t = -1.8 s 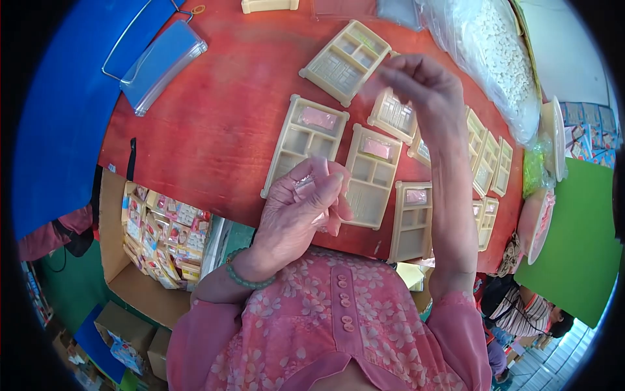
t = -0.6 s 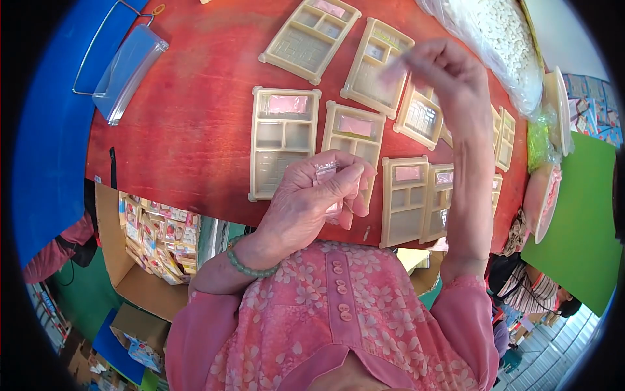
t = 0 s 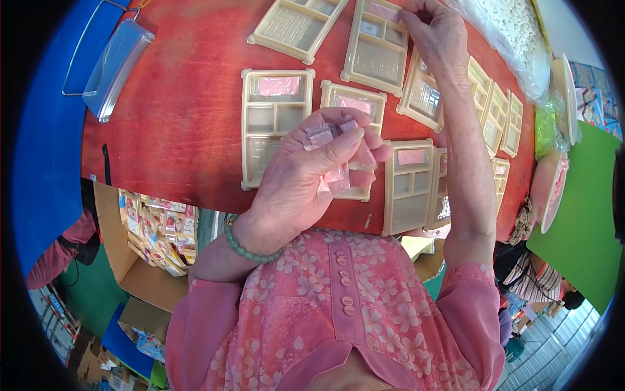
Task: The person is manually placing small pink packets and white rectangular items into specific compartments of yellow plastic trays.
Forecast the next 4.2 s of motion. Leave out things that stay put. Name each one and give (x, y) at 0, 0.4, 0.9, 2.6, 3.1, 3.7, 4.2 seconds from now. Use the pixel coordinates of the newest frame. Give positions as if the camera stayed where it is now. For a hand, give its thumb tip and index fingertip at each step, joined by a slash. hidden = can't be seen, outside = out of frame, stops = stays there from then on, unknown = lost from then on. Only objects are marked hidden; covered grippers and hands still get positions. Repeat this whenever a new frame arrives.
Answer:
bunch of small pink packets: (334, 154) (327, 155) (362, 160) (417, 163) (432, 189) (433, 181) (426, 186)
small pink packet: hidden (371, 136) (441, 47) (441, 56) stops
small pink packet: hidden hidden hidden hidden (436, 162) (493, 91) (498, 99)
left hand: (350, 129)/(365, 116) (345, 122)/(359, 107) (377, 132)/(391, 108) (431, 122)/(444, 120) (453, 150)/(452, 129) (443, 129)/(460, 133) (434, 126)/(462, 129)
right hand: (405, 14)/(407, 15) (367, 146)/(369, 118) (456, 50)/(451, 46) (486, 90)/(488, 90) (446, 162)/(448, 152) (497, 96)/(498, 93) (451, 184)/(457, 161)

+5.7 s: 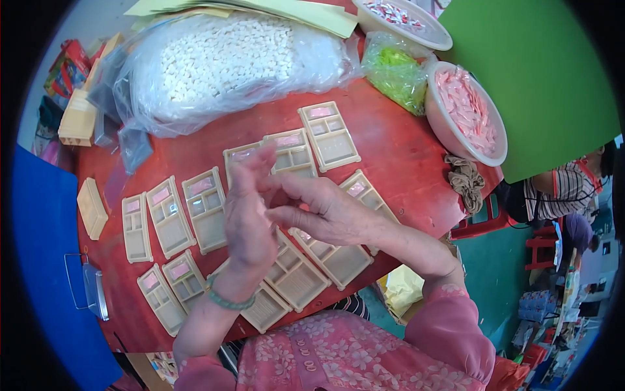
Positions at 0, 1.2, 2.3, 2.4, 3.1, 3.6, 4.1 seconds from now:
clear plastic tub of strawberry packets: hidden hidden (419, 40) (415, 33) (387, 16) (373, 20) (384, 24)
left hand: (231, 164)/(273, 148) (401, 129)/(388, 121) (313, 106)/(316, 114) (328, 94)/(331, 104) (374, 6)/(375, 16) (354, 4)/(350, 7) (366, 4)/(354, 4)
right hand: (277, 213)/(261, 189) (416, 32)/(421, 30) (423, 47)/(426, 46) (421, 41)/(425, 42) (423, 19)/(419, 8) (375, 28)/(373, 13) (409, 12)/(411, 2)

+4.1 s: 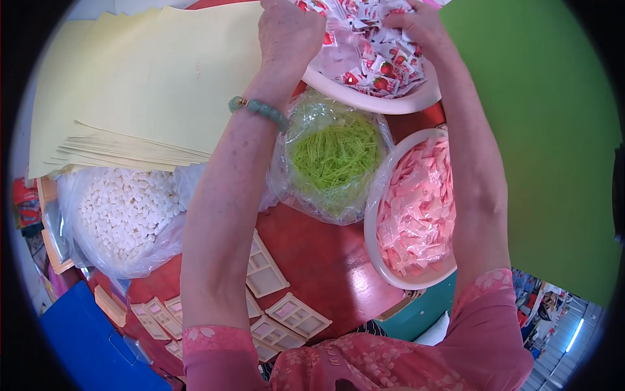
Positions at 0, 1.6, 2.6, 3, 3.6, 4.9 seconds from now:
clear plastic tub of strawberry packets: (337, 44) hidden (204, 306) (208, 314) (210, 322) (225, 328)
white strawberry-print packet: hidden hidden (272, 252) (279, 234) (260, 202) hidden
left hand: (302, 13)/(283, 12) (230, 90)/(268, 70) (175, 303)/(185, 297) (178, 313)/(189, 299) (178, 318)/(188, 308) (195, 318)/(208, 314)
right hand: (387, 15)/outside (294, 206)/(295, 180) (268, 285)/(254, 270) (268, 259)/(262, 252) (247, 221)/(250, 215) (261, 244)/(244, 220)

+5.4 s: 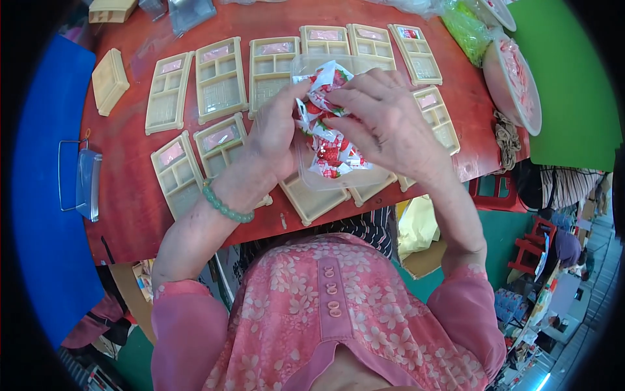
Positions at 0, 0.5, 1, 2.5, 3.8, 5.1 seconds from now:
clear plastic tub of strawberry packets: (337, 125) (320, 149) (314, 147) (308, 153) (304, 148) (307, 138)
white strawberry-print packet: hidden hidden (379, 35) (366, 35) stops
white strawberry-print packet: hidden hidden hidden (314, 78) (317, 33) (317, 33)
white strawberry-print packet: hidden hidden hidden hidden (295, 110) (281, 45)
left hand: (303, 79)/(332, 83) (284, 103)/(311, 108) (271, 103)/(306, 100) (280, 106)/(310, 109) (270, 98)/(305, 100) (270, 92)/(303, 98)
right hand: (337, 127)/(330, 98) (316, 139)/(309, 124) (383, 35)/(382, 28) (330, 81)/(324, 70) (318, 127)/(300, 102) (272, 45)/(272, 37)

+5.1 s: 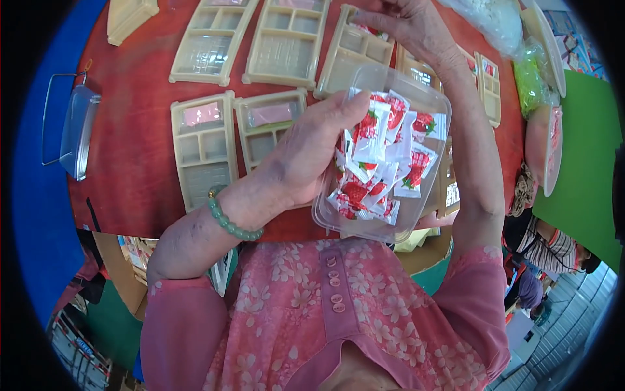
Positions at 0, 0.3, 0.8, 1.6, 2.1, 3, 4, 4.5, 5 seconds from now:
clear plastic tub of strawberry packets: (383, 153) (377, 164) (375, 173) (374, 139) (377, 136) (370, 156) (283, 197) (185, 170) (182, 166)
white strawberry-print packet: hidden hidden (386, 148) outside outside outside stops
white strawberry-print packet: hidden hidden hidden hidden hidden (370, 96) (252, 123) (231, 74) (217, 37)
left hand: (361, 86)/(387, 103) (348, 71)/(394, 96) (351, 76)/(400, 112) (338, 61)/(384, 83) (341, 58)/(387, 76) (325, 60)/(382, 86) (212, 128)/(274, 113) (121, 149)/(158, 120) (122, 152)/(153, 125)
right hand: (359, 22)/(358, 12) (397, 110)/(384, 88) (391, 157)/(384, 127) outside (344, 21)/(308, 8) (388, 125)/(377, 91) (275, 121)/(251, 97) outside (253, 17)/(235, 10)

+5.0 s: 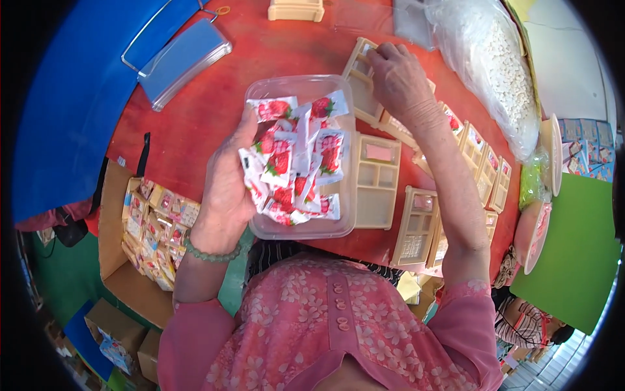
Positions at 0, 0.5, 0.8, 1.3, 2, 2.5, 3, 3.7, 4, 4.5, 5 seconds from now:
clear plastic tub of strawberry packets: (300, 156) (309, 176) (306, 205) (295, 218) (265, 219) (269, 222) (284, 232) (288, 240) (293, 239) (297, 238) (305, 242)
white strawberry-print packet: (393, 83) (384, 56) (384, 56) (384, 56) (384, 56) hidden hidden hidden hidden hidden hidden
white strawberry-print packet: hidden hidden hidden (297, 218) (355, 119) (320, 121) (325, 119) stops
white strawberry-print packet: hidden hidden hidden hidden (287, 182) (292, 184) (299, 206) (371, 153) (375, 142) (374, 136) (378, 136)
left hand: (245, 108)/(284, 106) (258, 124)/(295, 121) (261, 151)/(300, 149) (247, 169)/(285, 168) (213, 181)/(250, 171) (221, 181)/(258, 174) (236, 187)/(274, 179) (242, 199)/(275, 192) (244, 195)/(280, 189) (248, 192)/(281, 187) (258, 194)/(292, 189)
right hand: (381, 70)/(371, 56) (335, 168)/(319, 146) (334, 211)/(311, 191) (320, 226)/(302, 214) (355, 106)/(352, 103) (323, 116)/(329, 109) (320, 213)/(309, 199) (371, 158)/(372, 150) (377, 135)/(374, 132) (374, 134)/(374, 125) (361, 193)/(359, 187)

